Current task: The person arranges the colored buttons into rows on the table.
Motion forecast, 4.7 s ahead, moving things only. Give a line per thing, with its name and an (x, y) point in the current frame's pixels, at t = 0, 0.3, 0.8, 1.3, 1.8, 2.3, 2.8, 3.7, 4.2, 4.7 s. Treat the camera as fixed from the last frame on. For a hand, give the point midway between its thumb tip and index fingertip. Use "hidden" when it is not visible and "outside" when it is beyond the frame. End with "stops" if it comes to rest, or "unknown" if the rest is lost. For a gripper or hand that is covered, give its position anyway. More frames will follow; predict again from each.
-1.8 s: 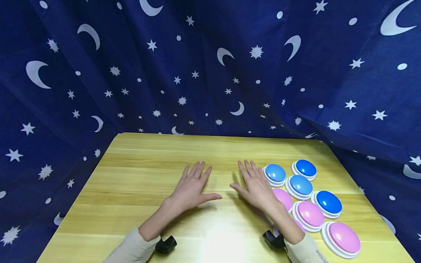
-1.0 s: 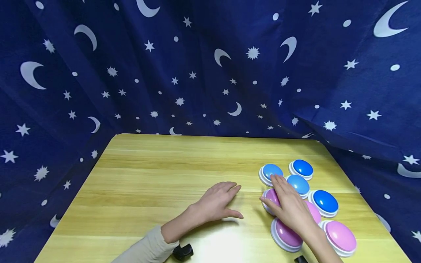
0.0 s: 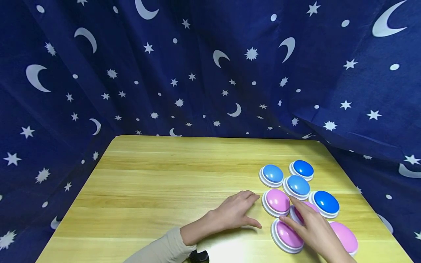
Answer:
pink button with white base: (287, 235) (287, 235) (287, 235) (287, 235) (287, 235) (289, 234) (289, 233) (284, 219) (271, 205) (252, 195)
left hand: (266, 214) (269, 217) (275, 221) (282, 229) (285, 233) (286, 241) (287, 240) (285, 222) (273, 208) (254, 198)
right hand: (290, 209) (290, 214) (289, 221) (296, 232) (301, 239) (299, 242) (298, 240) (295, 225) (282, 208) (262, 198)

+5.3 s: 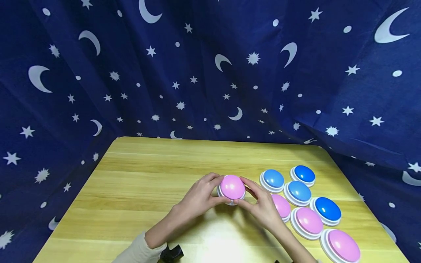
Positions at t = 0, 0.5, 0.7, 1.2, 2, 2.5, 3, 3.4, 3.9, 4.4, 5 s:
pink button with white base: (232, 188) (213, 184) (207, 182) (193, 180) (176, 183) (169, 185) (165, 185) stops
left hand: (234, 192) (214, 187) (208, 185) (194, 184) (176, 186) (168, 188) (164, 189) (163, 189) (162, 188) (176, 182) (212, 186)
right hand: (242, 191) (223, 186) (216, 184) (201, 182) (183, 184) (175, 185) (171, 186) (170, 186) (171, 187) (192, 181) (225, 181)

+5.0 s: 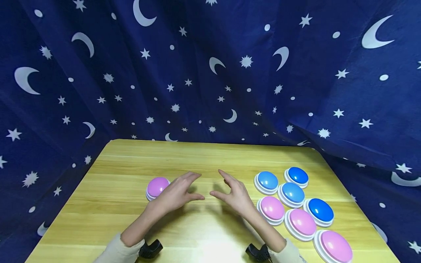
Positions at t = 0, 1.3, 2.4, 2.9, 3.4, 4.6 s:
pink button with white base: (271, 210) (271, 210) (271, 210) (270, 210) (270, 210) (264, 204)
left hand: (207, 188) (263, 209) (264, 216) (268, 220) (270, 217) (264, 208)
right hand: (219, 183) (279, 204) (282, 214) (280, 213) (282, 214) (276, 206)

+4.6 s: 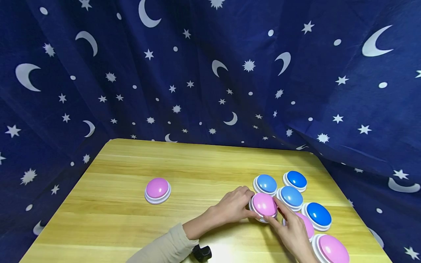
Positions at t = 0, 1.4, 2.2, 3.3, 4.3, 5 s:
pink button with white base: (264, 206) (219, 190) (195, 191) (187, 192) stops
left hand: (264, 211) (218, 195) (192, 200) (184, 201) (184, 199) (205, 193)
right hand: (276, 209) (229, 191) (203, 193) (195, 194) (195, 194) (220, 188)

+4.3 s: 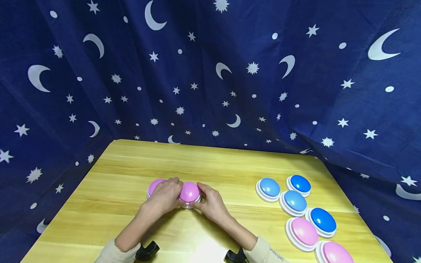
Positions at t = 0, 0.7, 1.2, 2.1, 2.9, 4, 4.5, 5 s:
light blue button with white base: (268, 188) (268, 188) (268, 188) (268, 188) (269, 188) (269, 189) (267, 188) (259, 187)
left hand: (186, 201) (206, 195) (236, 194) (262, 195) (268, 199) (270, 193) (269, 193) (259, 193)
right hand: (197, 196) (222, 191) (254, 189) (283, 194) (280, 194) (280, 192) (278, 191) (271, 189)

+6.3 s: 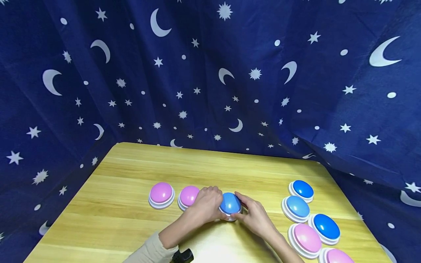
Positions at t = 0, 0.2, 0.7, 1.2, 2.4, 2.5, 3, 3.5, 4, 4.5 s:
left hand: (228, 213) (226, 215) (227, 215) (234, 212) (292, 232) (294, 233) (299, 236) (302, 238) (308, 239) (305, 243)
right hand: (238, 206) (236, 208) (236, 208) (240, 208) (318, 236) (320, 239) (330, 251) (323, 247) (315, 243) (316, 247)

